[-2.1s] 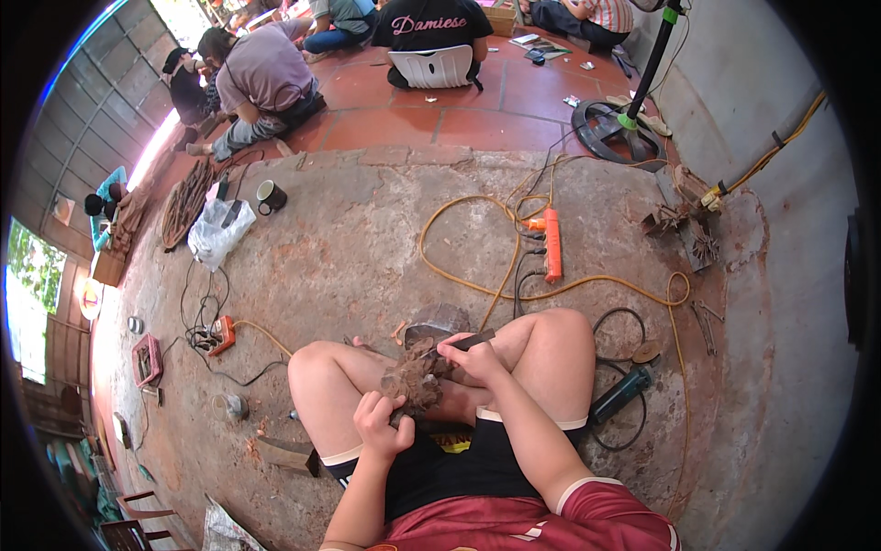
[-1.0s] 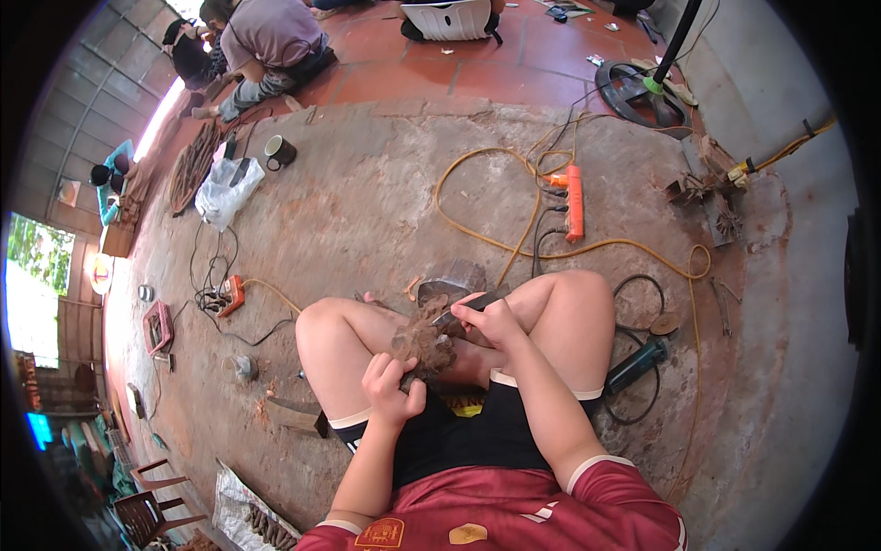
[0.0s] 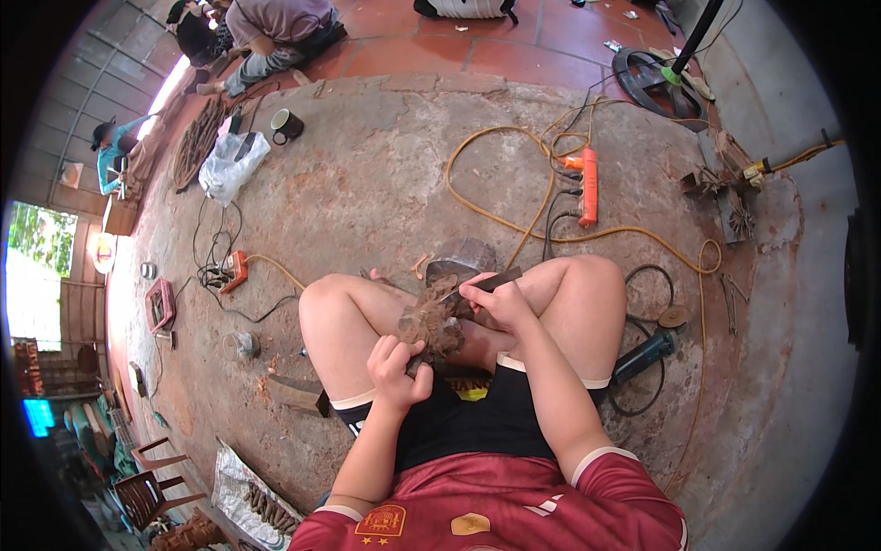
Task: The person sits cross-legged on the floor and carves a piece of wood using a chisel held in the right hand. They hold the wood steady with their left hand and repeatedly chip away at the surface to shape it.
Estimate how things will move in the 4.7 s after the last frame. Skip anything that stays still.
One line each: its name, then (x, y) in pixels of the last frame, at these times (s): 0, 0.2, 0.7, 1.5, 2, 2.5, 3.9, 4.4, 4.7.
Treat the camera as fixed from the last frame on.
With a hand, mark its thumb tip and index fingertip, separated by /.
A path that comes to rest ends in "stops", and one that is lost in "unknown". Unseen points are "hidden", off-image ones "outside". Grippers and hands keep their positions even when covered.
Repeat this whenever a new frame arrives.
dark flat chisel: (491, 282) (491, 282) (493, 281) (491, 281) (491, 283) (496, 280) (512, 270) stops
left hand: (420, 363)/(416, 353) (420, 362)/(416, 352) (419, 363)/(414, 354) (419, 360)/(416, 352) (420, 361)/(417, 352) (429, 356)/(424, 347) (440, 351)/(431, 342) stops
right hand: (462, 288)/(463, 288) (463, 287)/(463, 287) (465, 283)/(465, 284) (464, 285)/(465, 286) (464, 289)/(464, 289) (474, 281)/(475, 279) (487, 274)/(488, 269) (479, 279)/(480, 274) (481, 279)/(482, 275)

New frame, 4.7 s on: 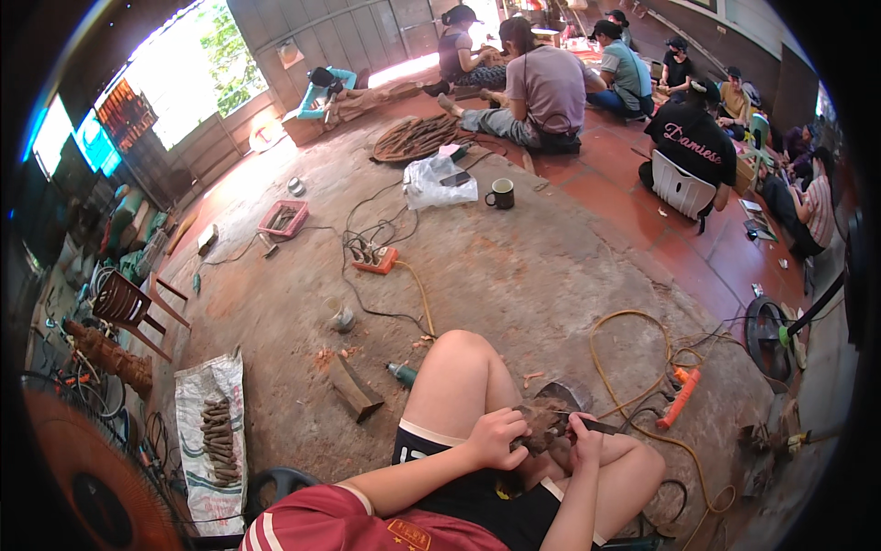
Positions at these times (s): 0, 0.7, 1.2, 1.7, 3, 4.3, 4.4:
gnarled brown wood piece: (542, 420) (556, 410) (576, 404) (588, 398) (577, 399) stops
dark flat chisel: (593, 426) (599, 421) (601, 424) (616, 421) (624, 425) stops
left hand: (521, 446)/(522, 435) (539, 428)/(540, 418) (563, 402)/(562, 395) (592, 370)/(583, 367) (603, 360)/(592, 357) stops
right hand: (571, 416)/(573, 414) (590, 413)/(591, 410) (588, 410)/(588, 408) (606, 405)/(607, 402) (616, 411)/(617, 407) stops

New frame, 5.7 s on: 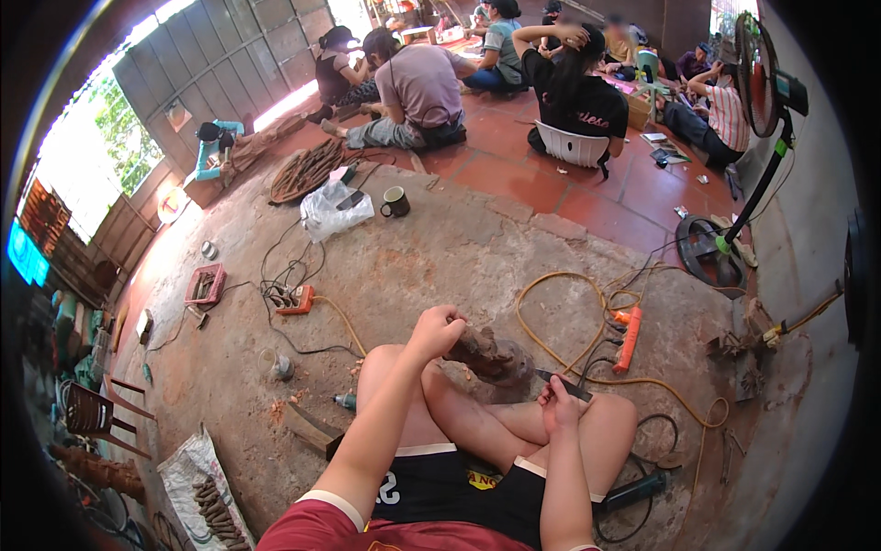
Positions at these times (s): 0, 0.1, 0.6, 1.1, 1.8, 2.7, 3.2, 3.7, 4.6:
gnarled brown wood piece: (487, 355) (489, 357) (484, 354) (492, 369) stops
left hand: (459, 323)/(457, 324) (459, 324)/(458, 326) (454, 324)/(455, 325) (461, 339)/(459, 341) (468, 340)/(467, 340) (462, 337)/(467, 332) (461, 334)/(462, 335) (467, 336)/(465, 336) (468, 336)/(463, 338)

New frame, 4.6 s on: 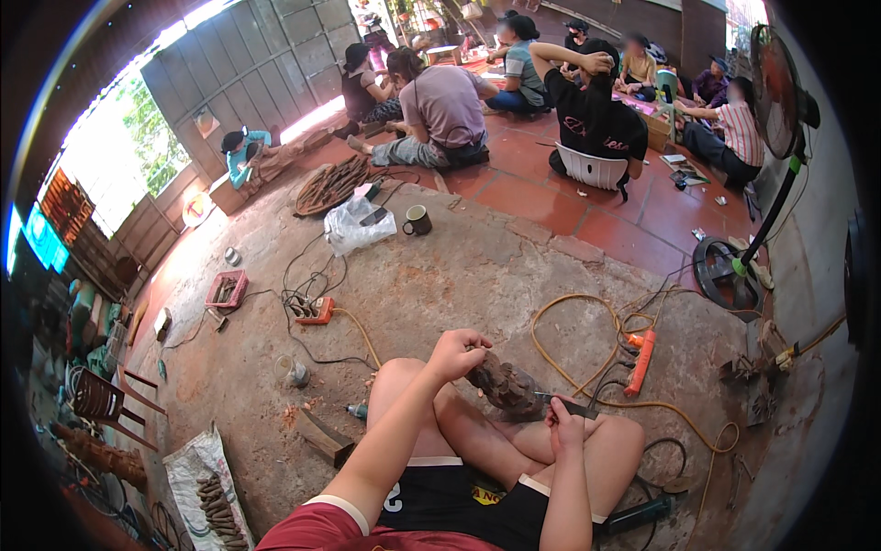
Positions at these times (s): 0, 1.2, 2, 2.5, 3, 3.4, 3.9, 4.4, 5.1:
gnarled brown wood piece: (505, 386) (505, 382) (538, 405) (515, 419) (516, 419) (516, 420) (518, 421) (518, 417) (528, 413)
left hand: (480, 354)/(475, 356) (486, 350)/(487, 346) (532, 403)/(528, 395) (509, 435)/(506, 428) (510, 438)/(506, 432) (508, 440)/(507, 431) (509, 440)/(504, 435) (513, 436)/(507, 429) (531, 431)/(523, 425)

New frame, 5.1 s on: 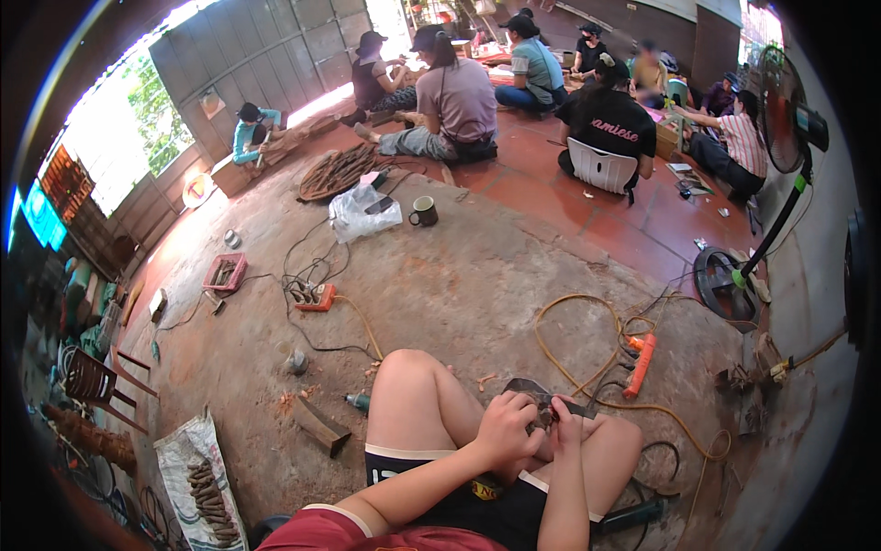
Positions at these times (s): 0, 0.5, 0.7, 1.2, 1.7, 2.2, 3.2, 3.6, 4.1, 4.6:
gnarled brown wood piece: (535, 409) (541, 399) (545, 399) (549, 398) (544, 391) (532, 383) (518, 420) (516, 424) stops
dark flat chisel: (571, 408) (575, 408) (579, 409) (580, 411) (580, 408) (587, 410) (574, 407) (563, 411) (552, 413) (551, 413)
left hand: (538, 427)/(530, 420) (540, 411)/(533, 408) (540, 404)/(534, 400) (542, 399)/(535, 396) (547, 385)/(539, 383) (543, 344)/(534, 344) (510, 458)/(507, 452) (510, 461)/(508, 456) (508, 462)/(505, 457) (503, 464)/(500, 457)
right hand: (556, 398)/(557, 394) (559, 398)/(559, 395) (563, 398)/(564, 395) (562, 398)/(563, 395) (565, 398)/(567, 395) (571, 397)/(572, 395) (559, 400)/(559, 399) (542, 408)/(542, 406) (531, 411)/(531, 409) (535, 407)/(535, 406)

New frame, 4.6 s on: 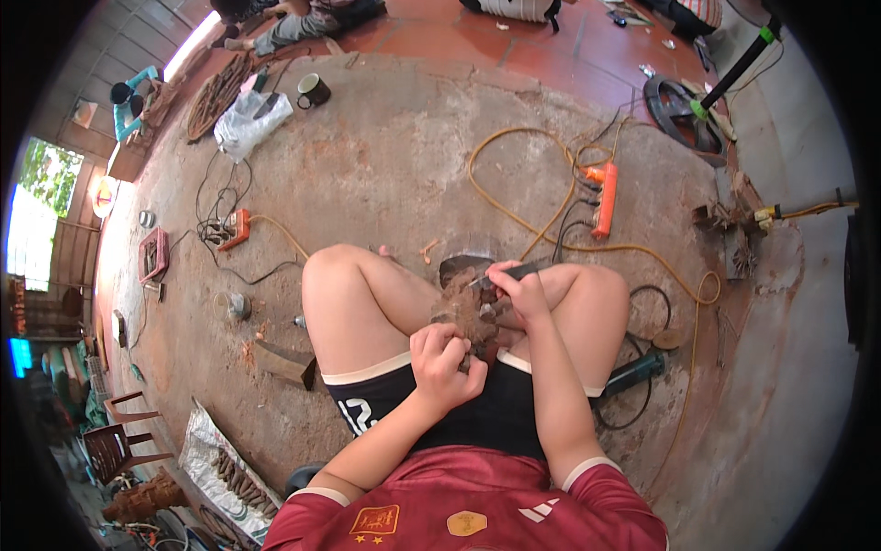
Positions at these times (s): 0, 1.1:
gnarled brown wood piece: (467, 306) (464, 263)
dark flat chisel: (513, 274) (526, 259)
left hand: (470, 357)/(464, 351) (438, 249)/(410, 246)
right hand: (492, 272)/(492, 269) (501, 253)/(502, 253)

